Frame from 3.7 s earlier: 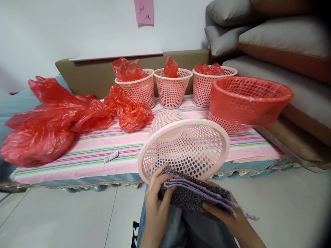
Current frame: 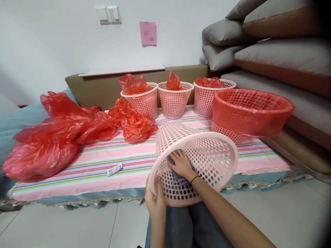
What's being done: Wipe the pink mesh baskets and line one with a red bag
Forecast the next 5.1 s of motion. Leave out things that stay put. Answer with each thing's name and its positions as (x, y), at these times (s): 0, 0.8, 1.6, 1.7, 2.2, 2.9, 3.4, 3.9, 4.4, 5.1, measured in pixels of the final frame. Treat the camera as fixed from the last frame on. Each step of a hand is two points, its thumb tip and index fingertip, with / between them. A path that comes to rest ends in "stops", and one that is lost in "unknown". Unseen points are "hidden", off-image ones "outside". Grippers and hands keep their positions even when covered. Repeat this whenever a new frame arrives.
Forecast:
empty pink mesh basket: (190, 161) (191, 159) (189, 163) (189, 163) (190, 163) (190, 164) (205, 164) (197, 161) (196, 145) (193, 142)
gray and purple cleaning cloth: (180, 171) (180, 163) (181, 166) (180, 166) (180, 166) (179, 164) (184, 164) (183, 164) (179, 148) (181, 153)
left hand: (160, 178)/(154, 171) (161, 178)/(154, 169) (159, 179)/(153, 173) (160, 180)/(154, 173) (160, 180)/(154, 173) (158, 180)/(153, 171) (182, 180)/(176, 166) (168, 175)/(171, 166) (168, 147)/(168, 143) (167, 152)/(163, 148)
right hand: (168, 163)/(168, 153) (182, 175)/(179, 175) (168, 164)/(166, 154) (168, 165)/(166, 154) (168, 164)/(166, 154) (167, 165)/(166, 154) (176, 165)/(176, 153) (177, 169)/(175, 155) (175, 155)/(177, 143) (180, 164)/(175, 147)

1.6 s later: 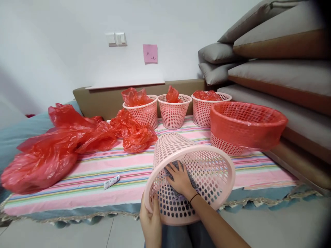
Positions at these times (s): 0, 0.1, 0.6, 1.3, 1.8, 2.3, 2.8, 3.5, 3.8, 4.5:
empty pink mesh basket: (187, 176) (187, 176) (188, 176) (188, 177) (202, 176) (194, 173) (194, 157) (192, 153) (189, 153) (192, 154)
gray and purple cleaning cloth: (180, 179) (180, 178) (179, 178) (179, 177) (184, 177) (182, 176) (178, 159) (180, 164) (179, 162) (188, 161)
left hand: (156, 192)/(151, 186) (157, 193)/(152, 186) (157, 194)/(152, 186) (155, 194)/(150, 184) (179, 195)/(173, 179) (165, 189)/(169, 179) (166, 159)/(167, 154) (166, 164)/(162, 159) (160, 162)/(154, 156) (177, 162)/(179, 155)
right hand: (167, 177)/(165, 165) (167, 177)/(165, 165) (167, 177)/(166, 165) (166, 177)/(165, 166) (175, 177)/(176, 165) (176, 182)/(175, 167) (175, 167)/(176, 154) (179, 176)/(175, 158) (179, 171)/(173, 159) (191, 150)/(187, 151)

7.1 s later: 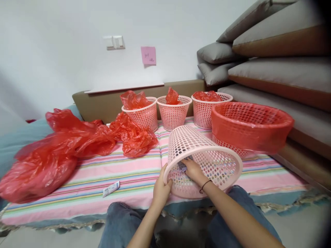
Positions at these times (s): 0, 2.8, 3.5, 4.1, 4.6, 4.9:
gray and purple cleaning cloth: (184, 164) (185, 165) (187, 175) stops
left hand: (170, 180)/(168, 165) (175, 169)/(167, 151) (166, 168)/(168, 153) stops
right hand: (189, 169)/(180, 160) (188, 172)/(182, 170) (178, 170)/(177, 158) (177, 171)/(177, 158) (178, 170)/(178, 158) (180, 172)/(179, 158)

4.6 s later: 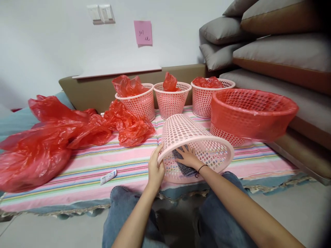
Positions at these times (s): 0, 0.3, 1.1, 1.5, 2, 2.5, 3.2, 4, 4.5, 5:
gray and purple cleaning cloth: (184, 163) (183, 163) (182, 160) (179, 161) (178, 159) (177, 158) (178, 157) (178, 155) (181, 159) (180, 152)
right hand: (175, 158)/(174, 147) (176, 161)/(175, 147) (176, 149)/(176, 141) (171, 157)/(171, 148) (170, 158)/(170, 147) (174, 158)/(174, 148) (177, 157)/(175, 151) (175, 157)/(177, 154) (175, 149)/(173, 142) (173, 155)/(174, 146)

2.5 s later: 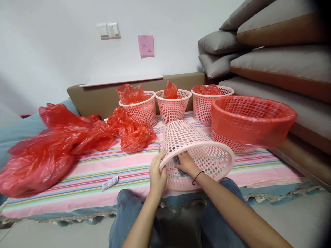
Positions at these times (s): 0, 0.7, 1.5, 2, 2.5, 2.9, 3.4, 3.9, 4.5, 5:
empty pink mesh basket: (192, 153) (193, 152) (193, 152) (194, 152) (191, 153) (190, 153) (191, 154) (187, 155) (189, 156) (185, 160)
gray and purple cleaning cloth: (179, 164) (180, 163) (180, 161) (183, 165) (182, 158) (183, 175) (184, 186) (191, 159) (182, 170) (184, 168)
left hand: (162, 166)/(167, 151) (163, 166)/(168, 151) (163, 166)/(168, 151) (164, 165)/(168, 152) (162, 163)/(164, 152) (160, 166)/(163, 153) (161, 169)/(165, 156) (158, 168)/(162, 156) (158, 166)/(162, 153) (159, 172)/(158, 154)
right hand: (176, 163)/(176, 154) (179, 163)/(177, 157) (177, 163)/(179, 160) (177, 154)/(175, 147) (175, 161)/(176, 152) (181, 190)/(178, 171) (191, 197)/(179, 179) (173, 155)/(175, 149) (186, 185)/(178, 170) (186, 174)/(178, 159)

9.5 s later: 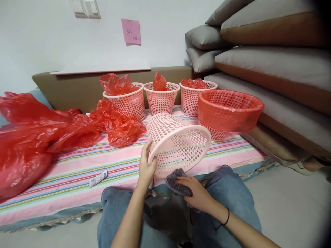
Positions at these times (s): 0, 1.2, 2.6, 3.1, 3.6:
empty pink mesh basket: (177, 143) (180, 140) (183, 141) (174, 141) (175, 141)
gray and purple cleaning cloth: (178, 183) (171, 152) hidden hidden hidden
left hand: (156, 156)/(152, 142) (156, 157)/(161, 141) (161, 158)/(164, 145) (146, 152)/(145, 140) (152, 155)/(158, 143)
right hand: (188, 196)/(173, 181) (170, 154)/(165, 145) unknown

